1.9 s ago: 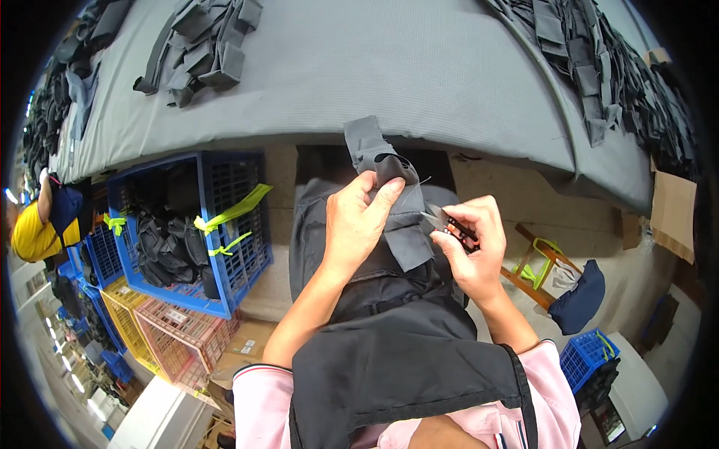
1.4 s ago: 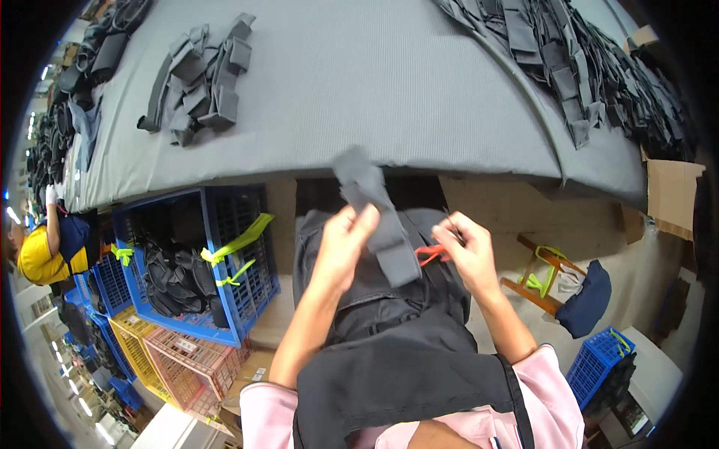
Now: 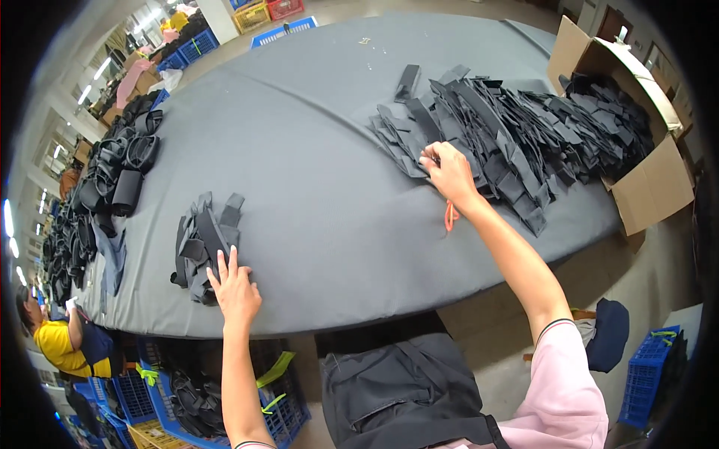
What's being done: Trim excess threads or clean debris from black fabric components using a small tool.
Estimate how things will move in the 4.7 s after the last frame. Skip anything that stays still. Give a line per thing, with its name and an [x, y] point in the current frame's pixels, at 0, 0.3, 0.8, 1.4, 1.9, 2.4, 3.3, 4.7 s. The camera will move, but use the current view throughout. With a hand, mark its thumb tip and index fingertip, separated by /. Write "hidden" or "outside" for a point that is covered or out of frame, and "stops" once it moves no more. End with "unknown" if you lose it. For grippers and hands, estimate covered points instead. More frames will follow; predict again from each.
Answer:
thread snips with orange loop: [436, 161] [454, 199] [408, 274] [402, 302] [400, 305] [423, 294] [387, 325] [393, 368]
gray and black fabric strap: [428, 130] [429, 129] [354, 246] [372, 295] [381, 294] [356, 318] [374, 345] [367, 387]
left hand: [251, 287]/[248, 275] [307, 285]/[299, 260] [370, 258]/[361, 243] [398, 328]/[358, 289] [377, 317]/[359, 293] [351, 335]/[340, 318] [355, 343]/[355, 325] [359, 351]/[374, 364]
right hand: [420, 161]/[426, 156] [407, 163]/[421, 149] [392, 287]/[396, 250] [386, 313]/[387, 308] [396, 309]/[396, 292] [413, 305]/[411, 292] [392, 332]/[376, 309] [396, 372]/[391, 363]

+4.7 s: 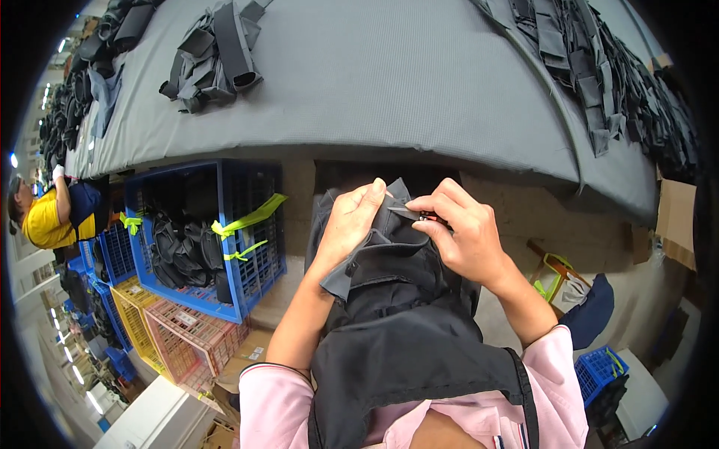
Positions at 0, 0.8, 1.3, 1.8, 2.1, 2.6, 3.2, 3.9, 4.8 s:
thread snips with orange loop: [421, 216] [405, 234] [405, 234] [430, 258] [432, 213] [433, 223] [435, 215] [431, 213] [435, 223]
gray and black fabric strap: [373, 236] [368, 248] [368, 248] [407, 212] [404, 195] [403, 187] [406, 190] [404, 198] [407, 189]
left hand: [379, 182]/[390, 208] [389, 189]/[394, 218] [390, 190]/[393, 219] [398, 205]/[393, 169] [398, 224]/[389, 189] [398, 221]/[382, 185] [401, 224]/[389, 186] [399, 221]/[375, 174] [409, 225]/[377, 173]
right hand: [422, 224]/[421, 207] [423, 235]/[412, 223] [422, 234]/[413, 223] [437, 236]/[434, 225] [432, 218]/[430, 202] [441, 232]/[442, 212] [445, 228]/[446, 211] [416, 219]/[422, 216] [440, 232]/[450, 222]

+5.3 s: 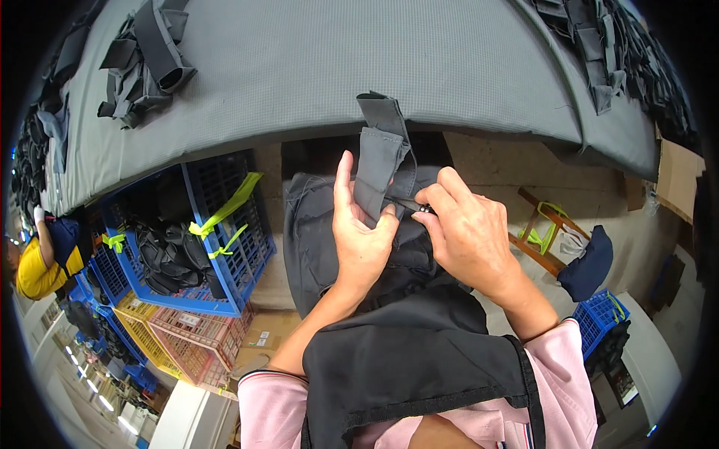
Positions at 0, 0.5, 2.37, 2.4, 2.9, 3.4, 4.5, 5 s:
thread snips with orange loop: [416, 207] [453, 200] [390, 255] [391, 254] [408, 237] [389, 223] [424, 220] [418, 225]
gray and black fabric strap: [384, 168] [369, 171] hidden hidden [349, 186] [355, 188] stops
left hand: [393, 209]/[348, 153] [367, 187]/[357, 153] unknown
right hand: [421, 216]/[433, 207] [427, 205]/[435, 180] [393, 259]/[398, 247] [393, 257]/[398, 246] [401, 243]/[407, 223] [395, 228]/[397, 215] [416, 224]/[426, 209] [411, 230]/[419, 214]

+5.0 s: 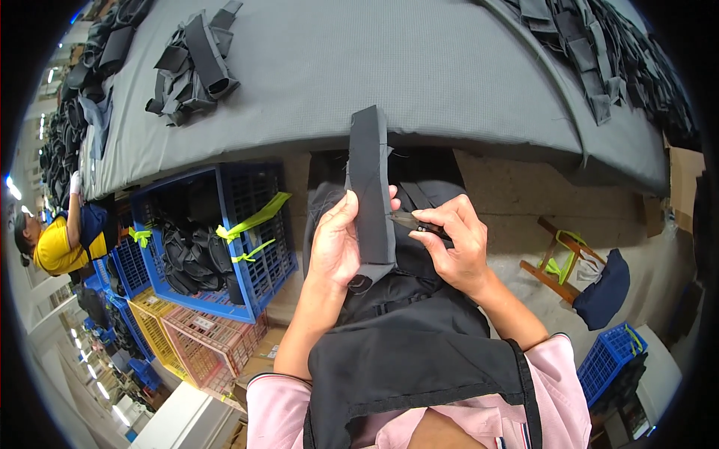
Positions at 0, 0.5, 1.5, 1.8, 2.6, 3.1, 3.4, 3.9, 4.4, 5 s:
thread snips with orange loop: [420, 226] [420, 230] [421, 231] [392, 239] [382, 247] [391, 232] [402, 229] [435, 203] [422, 198] [425, 205]
gray and black fabric strap: [371, 194] [371, 196] [367, 194] [364, 200] [370, 208] [368, 209] [373, 203] [373, 217] [377, 220] [378, 226]
left hand: [347, 191]/[374, 180] [348, 192]/[375, 183] [346, 190]/[371, 193] [369, 200]/[369, 221] [373, 200]/[380, 228] [361, 204]/[377, 218] [353, 201]/[386, 199] [372, 201]/[383, 198] [382, 211]/[391, 208] [390, 218]/[394, 215]
right hand: [415, 231]/[421, 215] [420, 236]/[424, 221] [420, 239]/[425, 224] [389, 246]/[391, 228] [388, 255]/[384, 238] [394, 244]/[391, 226] [385, 240]/[393, 212] [423, 210]/[429, 184] [419, 206]/[423, 186] [423, 210]/[423, 189]

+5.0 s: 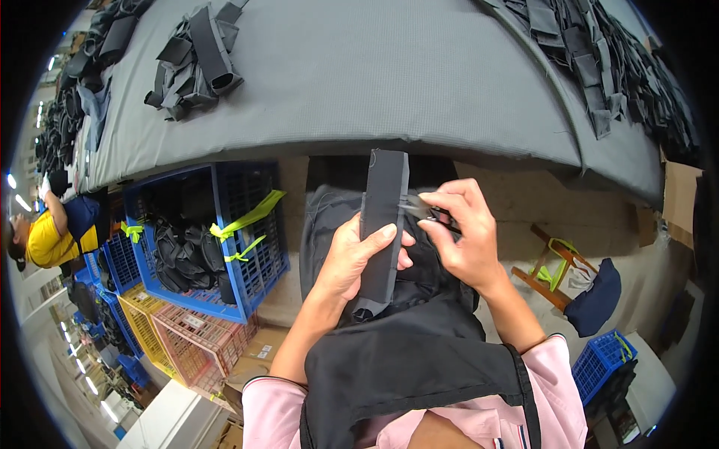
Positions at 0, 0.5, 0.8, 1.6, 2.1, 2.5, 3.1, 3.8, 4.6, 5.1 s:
thread snips with orange loop: [430, 212] [413, 210] [451, 184] [467, 184] [453, 190] [458, 193] [476, 196] [474, 191] [460, 170] [438, 198]
gray and black fabric strap: [382, 231] [390, 235] [406, 246] [411, 244] [407, 247] [410, 248] [408, 248] [427, 203] [401, 214] [400, 221]
left hand: [394, 224]/[397, 221] [407, 236]/[407, 220] [402, 228]/[418, 205] [408, 208]/[428, 181] [404, 209]/[427, 184] [409, 210]/[434, 186] unknown
right hand: [427, 217]/[429, 197] [421, 217]/[422, 201] [424, 196]/[423, 190] [465, 175]/[458, 159] [456, 199]/[459, 180] [461, 200]/[462, 183] [466, 198]/[456, 191] [477, 196]/[474, 187] [444, 173]/[455, 156] [444, 207]/[445, 187]

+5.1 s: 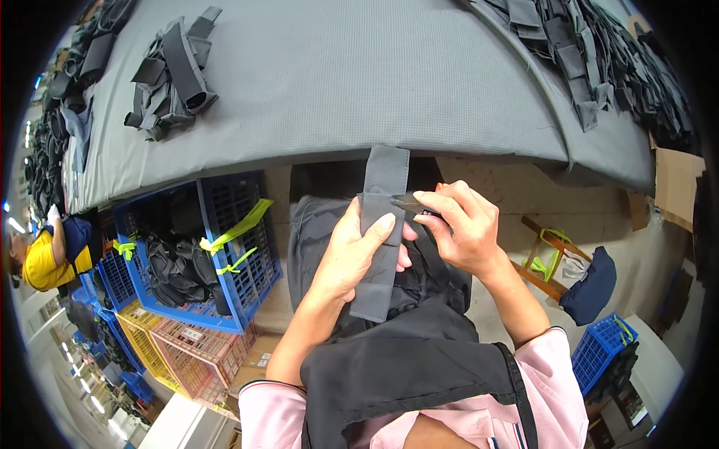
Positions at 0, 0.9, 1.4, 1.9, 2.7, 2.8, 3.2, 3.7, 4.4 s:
thread snips with orange loop: [418, 207] [431, 214] [425, 217] [422, 223] [427, 217] [435, 219] [420, 220] [421, 210] [420, 249]
left hand: [393, 213]/[393, 207] [400, 224]/[396, 206] [399, 228]/[390, 200] [398, 225]/[390, 194] [400, 227]/[387, 194] [400, 227]/[387, 194] [404, 229]/[393, 196] [405, 229]/[383, 186] [404, 226]/[386, 218]
right hand: [424, 214]/[424, 195] [436, 222]/[438, 205] [438, 227]/[437, 209] [429, 227]/[418, 215] [432, 226]/[435, 209] [435, 228]/[439, 211] [426, 228]/[429, 214] [422, 217]/[422, 201] [401, 244]/[412, 237]

